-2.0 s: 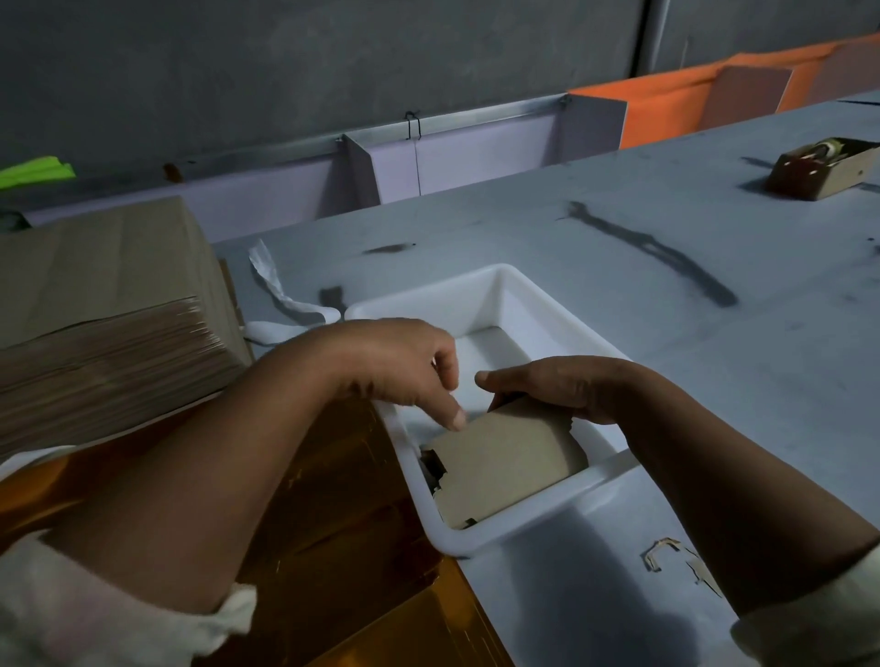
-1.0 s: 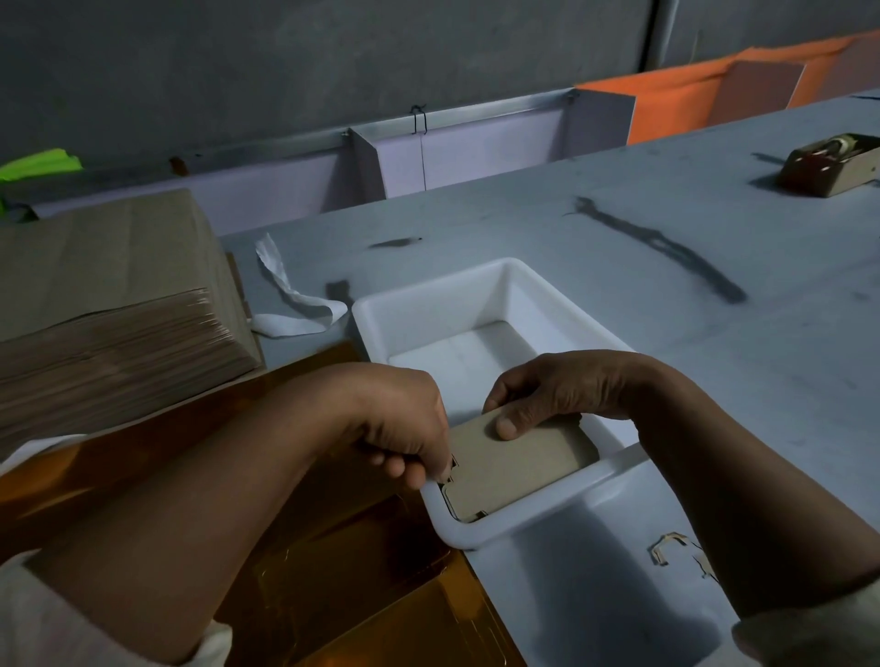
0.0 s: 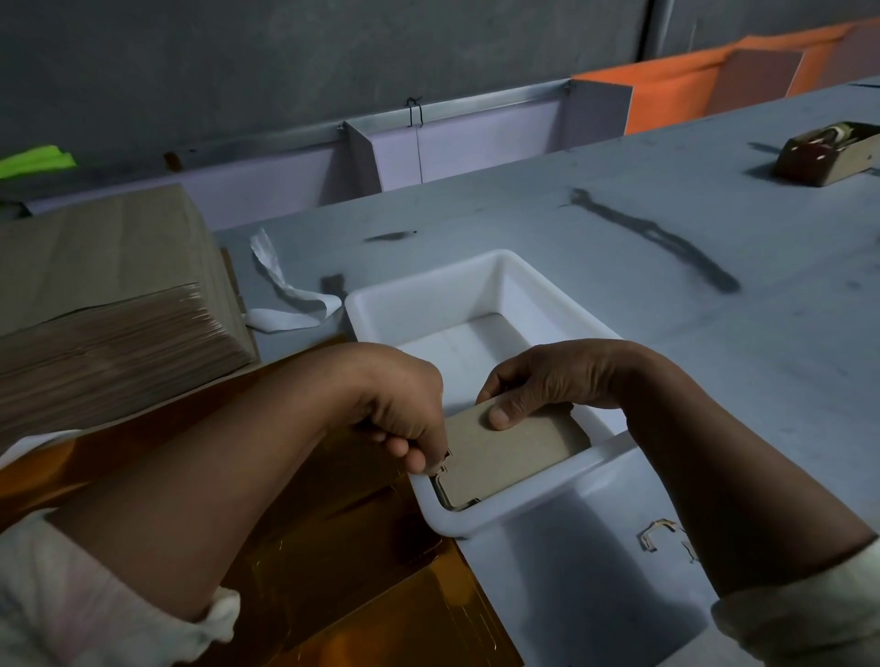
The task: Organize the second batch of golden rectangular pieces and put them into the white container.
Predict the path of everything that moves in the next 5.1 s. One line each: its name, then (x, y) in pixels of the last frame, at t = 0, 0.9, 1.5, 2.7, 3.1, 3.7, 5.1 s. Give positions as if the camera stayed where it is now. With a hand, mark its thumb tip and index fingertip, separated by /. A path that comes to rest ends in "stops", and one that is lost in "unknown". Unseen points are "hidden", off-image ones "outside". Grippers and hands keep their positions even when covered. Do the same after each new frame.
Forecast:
left hand: (432, 462)/(422, 461) (437, 454)/(423, 457) (438, 459)/(426, 454) (470, 385)/(439, 397) (571, 399)/(586, 383) (577, 393)/(591, 382) (478, 329)/(463, 358)
right hand: (494, 420)/(479, 411) (493, 421)/(479, 412) (497, 416)/(483, 408) (491, 410)/(484, 411) (506, 305)/(490, 371) (507, 314)/(496, 376) (499, 334)/(494, 382)

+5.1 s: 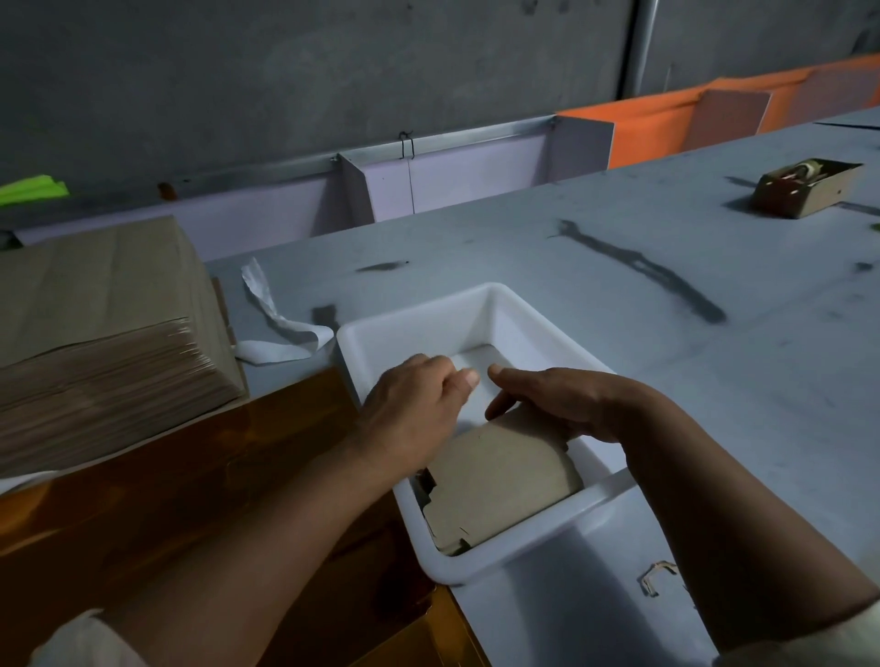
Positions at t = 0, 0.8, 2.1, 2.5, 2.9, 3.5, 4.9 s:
left hand: (472, 365)/(457, 394) (493, 430)/(483, 433) (553, 472)/(501, 437) (546, 489)/(512, 421) (542, 499)/(515, 418) (543, 500)/(517, 423) (355, 405)/(361, 386)
right hand: (493, 368)/(489, 417) (488, 379)/(495, 421) (493, 371)/(490, 419) (480, 380)/(476, 427) (480, 378)/(476, 430) (475, 380)/(475, 431) (478, 383)/(485, 405)

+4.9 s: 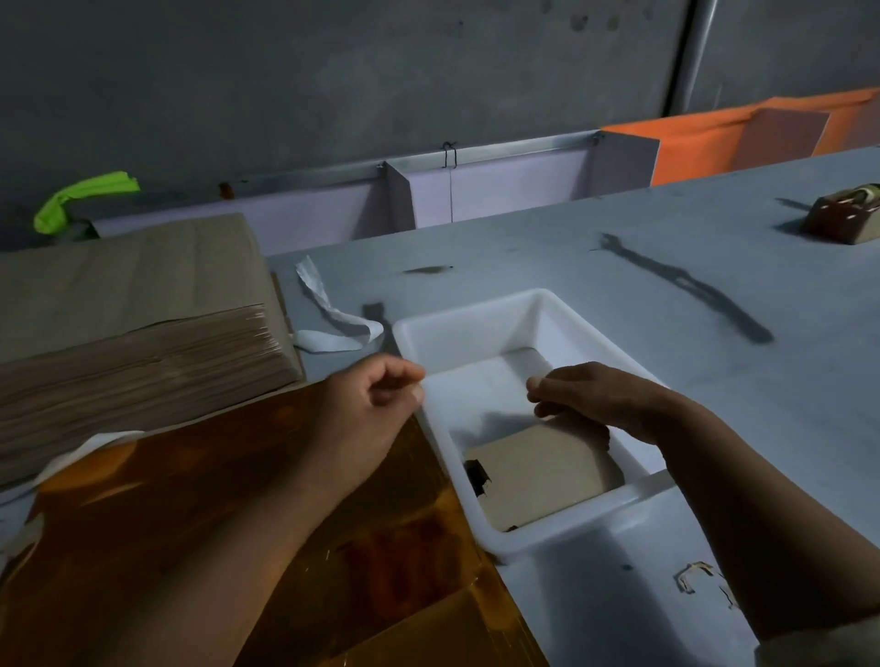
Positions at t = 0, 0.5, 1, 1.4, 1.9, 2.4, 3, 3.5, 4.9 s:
small cardboard offcut with thin tail: hidden (20, 538) (20, 538) (20, 538) (20, 538) outside hidden hidden outside
left hand: (420, 389)/(427, 372) (266, 500)/(275, 488) (211, 552)/(222, 538) (199, 565)/(210, 556) (128, 556)/(89, 502) (8, 560)/outside outside outside (0, 573)/(9, 589)
right hand: (527, 380)/(530, 402) (490, 347)/(485, 360) (317, 398)/(330, 410) (258, 472)/(256, 488) (213, 505)/(219, 487) (185, 535)/(205, 511) (190, 536)/(212, 514) (191, 535)/(211, 513) (196, 539)/(216, 520)

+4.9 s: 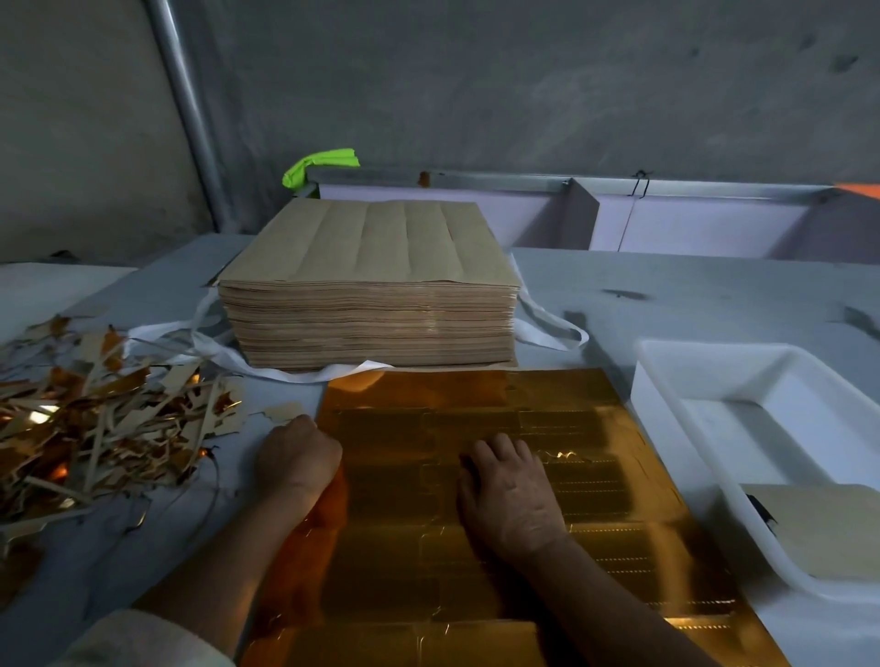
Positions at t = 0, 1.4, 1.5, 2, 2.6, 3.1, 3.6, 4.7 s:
large golden foil sheets: (461, 506) (467, 500) (466, 500) (467, 496) (464, 498) (462, 496) (462, 494) (483, 516)
left hand: (314, 431)/(318, 444) (344, 367)/(347, 366) (346, 371)/(347, 369) (360, 361)/(357, 367) (343, 382)/(339, 380) (340, 384)/(339, 381) (340, 378)/(337, 388) (484, 436)/(449, 397)
right hand: (455, 462)/(460, 453) (457, 463)/(463, 457) (457, 462)/(463, 456) (455, 465)/(460, 451) (456, 463)/(461, 450) (456, 461)/(461, 450) (454, 457)/(460, 446) (590, 430)/(605, 420)

